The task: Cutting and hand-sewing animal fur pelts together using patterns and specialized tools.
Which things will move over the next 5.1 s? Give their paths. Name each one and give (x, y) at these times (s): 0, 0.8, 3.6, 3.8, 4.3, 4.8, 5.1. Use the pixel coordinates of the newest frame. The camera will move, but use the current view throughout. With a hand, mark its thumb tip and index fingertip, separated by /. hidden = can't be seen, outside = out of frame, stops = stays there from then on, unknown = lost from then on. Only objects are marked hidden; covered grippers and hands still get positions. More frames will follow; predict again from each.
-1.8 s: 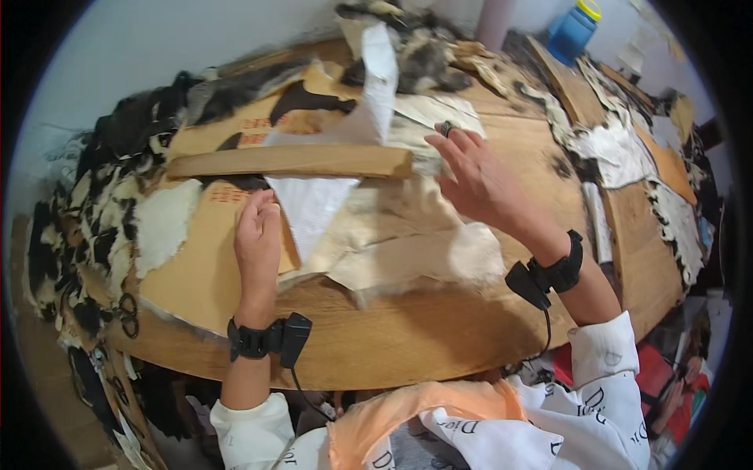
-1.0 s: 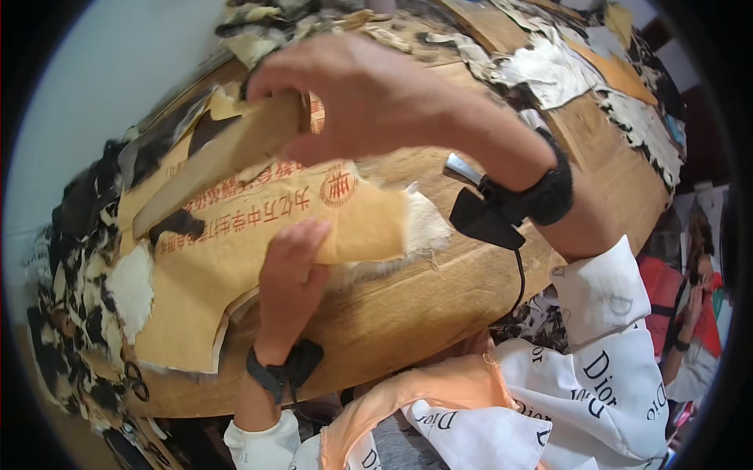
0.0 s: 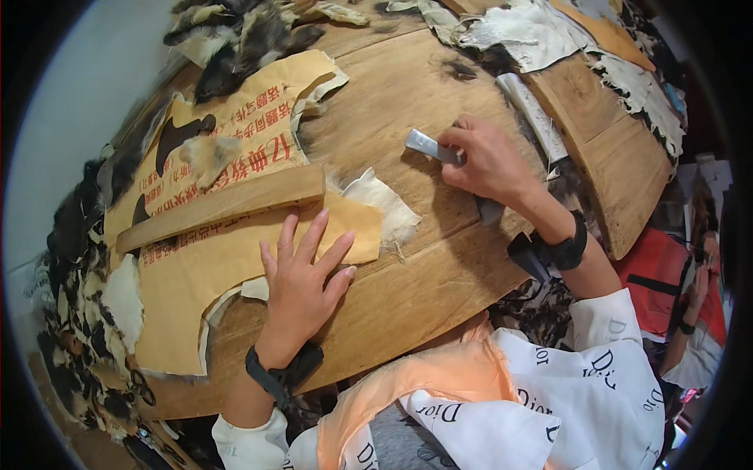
metal fan-bladed fur knife: (456, 159) (347, 277) (325, 239) (327, 236) (327, 239) (307, 253) (258, 271)
pale angular pelt offcut: (392, 211) (392, 211) (382, 230) (382, 231) (383, 235) (509, 288) hidden
left hand: (350, 274)/(351, 239) (387, 265)/(369, 239) (353, 233)/(357, 233) (358, 233)/(360, 232) (364, 233)/(362, 231) (347, 234)/(348, 231) (306, 256)/(300, 232)
right hand: (449, 163)/(445, 143) (384, 277)/(370, 250) (385, 206)/(390, 200) (381, 207)/(385, 199) (387, 223)/(386, 215) (478, 300)/(472, 265) (270, 285)/(240, 246)

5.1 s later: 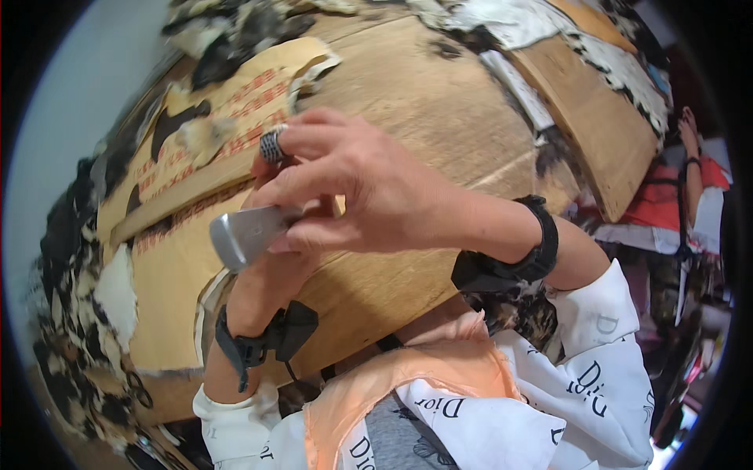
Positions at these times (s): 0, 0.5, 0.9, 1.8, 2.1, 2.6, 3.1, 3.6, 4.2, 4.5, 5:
long wooden slat: (202, 186) (202, 186) (202, 186) (202, 186) (202, 186) (214, 176) (219, 172) (214, 146) (228, 174) stops
yellow paper pattern with red lettering: (200, 214) (200, 214) (200, 214) (200, 214) (200, 214) (200, 214) (219, 201) (207, 202) (221, 206) stops
metal fan-bladed fur knife: (277, 219) (223, 158) (257, 206) (275, 209) (303, 201) (298, 128) (305, 118) (309, 82) (357, 64) (343, 166) (357, 173)
small triangular pelt offcut: hidden (281, 254) (282, 260) (274, 268) (271, 294) (254, 349) stops
narrow white pelt offcut: hidden hidden hidden hidden hidden hidden hidden hidden (364, 208) (363, 217) (345, 229)
left hand: (323, 206)/(317, 184) (232, 289)/(231, 285) (260, 269)/(260, 274) (261, 282)/(259, 286) (247, 320)/(244, 326) (292, 265)/(279, 232) (304, 233)/(302, 217) (272, 203)/(272, 217) (357, 226)/(341, 205) (384, 235)/(374, 217) (389, 225)/(384, 224)
right hand: (291, 228)/(262, 186) (209, 151)/(193, 172) (249, 236)/(250, 241) (277, 236)/(272, 240) (304, 229)/(298, 233) (299, 152)/(300, 139) (302, 141)/(285, 118) (307, 106)/(281, 75) (322, 62)/(317, 102) (345, 192)/(337, 200) (361, 199)/(349, 199)

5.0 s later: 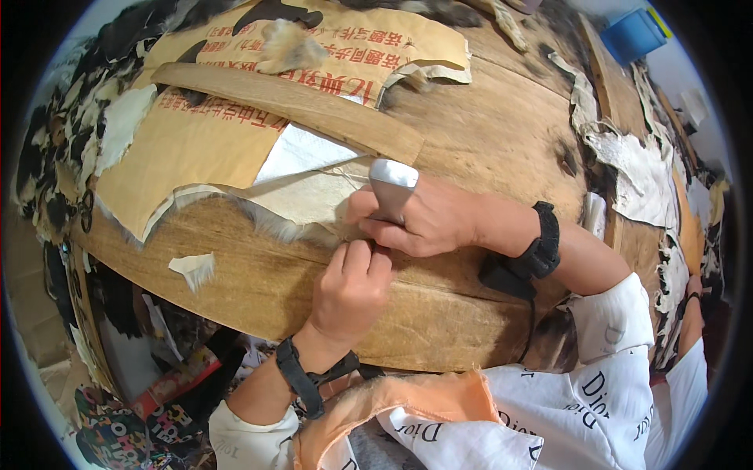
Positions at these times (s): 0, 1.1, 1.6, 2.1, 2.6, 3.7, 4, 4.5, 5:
metal fan-bladed fur knife: (392, 202) (362, 202) (303, 180) (277, 179) (492, 80) (517, 166) (509, 160) (511, 176) (511, 176)
narrow white pelt offcut: (341, 239) (366, 259) (319, 260) (257, 288) hidden hidden hidden hidden hidden
tan fur piece with cream backing: (289, 47) (289, 47) (289, 47) (289, 47) (289, 47) (293, 47) (314, 57) (319, 148) (341, 219)
left hand: (380, 266)/(377, 263) (363, 261)/(364, 253) (302, 273)/(302, 257) (232, 300)/(232, 284) (127, 292)/(114, 283) (266, 51)/(271, 44) (316, 53)/(318, 50) (302, 110)/(322, 103) (310, 168)/(305, 177)
right hand: (374, 230)/(366, 218) (339, 226)/(324, 219) (291, 227)/(296, 211) (267, 225)/(323, 199) (479, 119)/(461, 98) (499, 159)/(515, 143) (494, 159)/(510, 138) (354, 156)/(376, 140) (360, 227)/(373, 221)

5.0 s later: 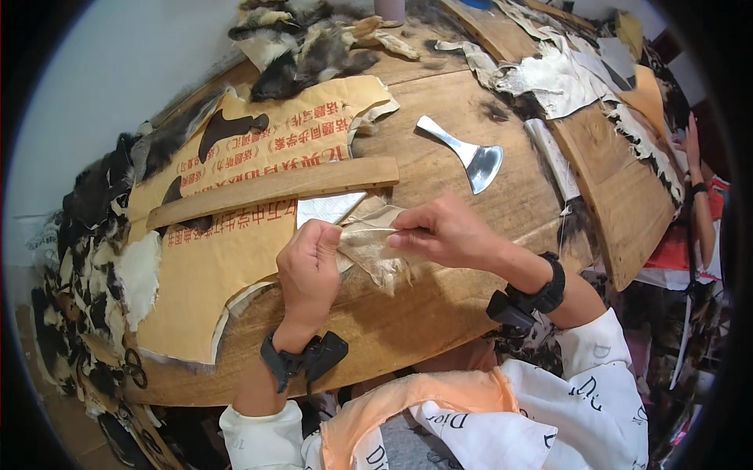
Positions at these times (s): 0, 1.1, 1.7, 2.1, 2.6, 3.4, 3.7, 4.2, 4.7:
tan fur piece with cream backing: (374, 248) (381, 276) (391, 275) (388, 280) (382, 276) (390, 267) (396, 269) (389, 270) (381, 276)
needle with white thread: hidden (552, 225) (552, 225) (552, 225) (556, 221) (561, 216) (500, 187) (378, 238) (377, 251)
left hand: (334, 226)/(331, 237) (330, 278)/(320, 278) (370, 265)/(364, 250) (370, 265)/(367, 249) (360, 261)/(362, 253) (355, 264)/(358, 255) (362, 261)/(363, 254) (367, 259)/(368, 251) (360, 259)/(363, 252)
right hand: (391, 245)/(395, 238) (423, 245)/(434, 241) (412, 242)/(414, 230) (397, 255)/(394, 241) (389, 257)/(392, 249) (560, 164)/(559, 164) (507, 184)/(507, 183) (391, 235)/(392, 232) (387, 252)/(388, 232)

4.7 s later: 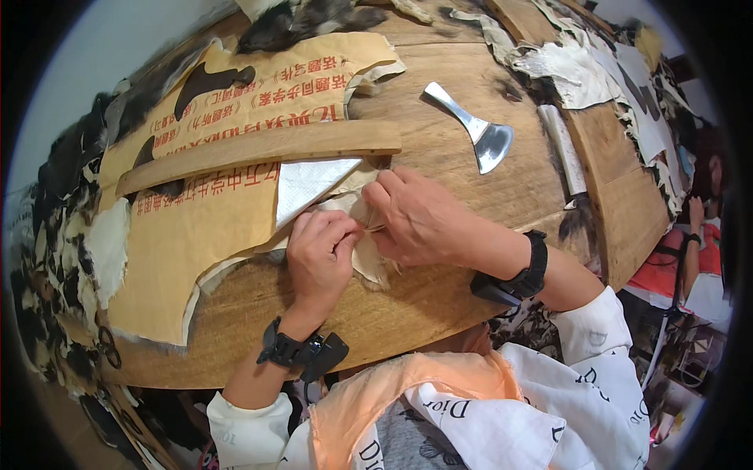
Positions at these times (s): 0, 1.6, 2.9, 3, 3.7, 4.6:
tan fur piece with cream backing: (372, 256) (387, 243) (385, 247) stops
needle with white thread: (373, 229) (470, 202) (425, 193) (414, 197) (469, 204) (483, 229)
left hand: (349, 234)/(352, 227) (359, 234)/(367, 219) stops
right hand: (379, 228)/(383, 206) (682, 94)/(678, 77) (463, 171)/(460, 166) (442, 188)/(438, 184) (490, 245)/(490, 233) (418, 265)/(429, 257)

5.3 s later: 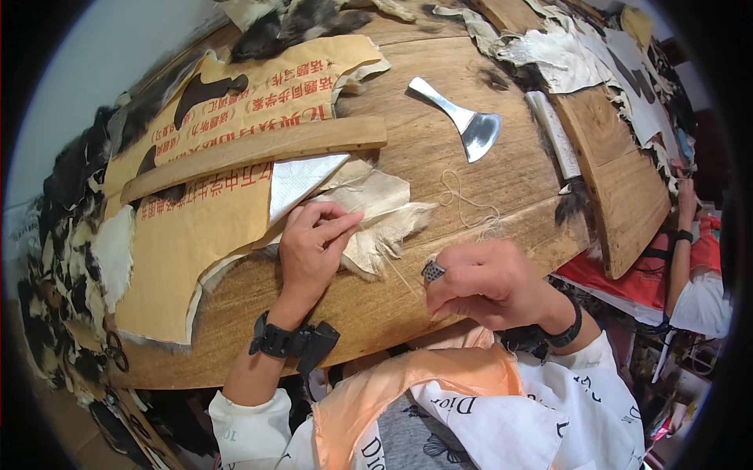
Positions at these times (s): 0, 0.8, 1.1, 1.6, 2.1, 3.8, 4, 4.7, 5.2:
tan fur piece with cream backing: (379, 239) (368, 247) (370, 243) (368, 256) (373, 240) (383, 244) (382, 243) (388, 240) (373, 243)
needle with white thread: (464, 211) (477, 217) (477, 216) (474, 212) (490, 226) (544, 123) (559, 130) stops
left hand: (352, 228)/(358, 214) (358, 226)/(359, 214) (351, 219)/(348, 216) (361, 252)/(359, 233) (344, 219)/(341, 213) (387, 234)/(381, 231) (379, 230)/(373, 227) (385, 229)/(380, 226) (267, 191)/(258, 176)
right hand: (437, 308)/(441, 300) (386, 258)/(390, 255) (400, 260)/(403, 254) (387, 250)/(379, 244) (504, 318)/(496, 316) (522, 90)/(522, 81) (569, 152)/(569, 145) (569, 265)/(570, 231) (377, 144)/(367, 106)

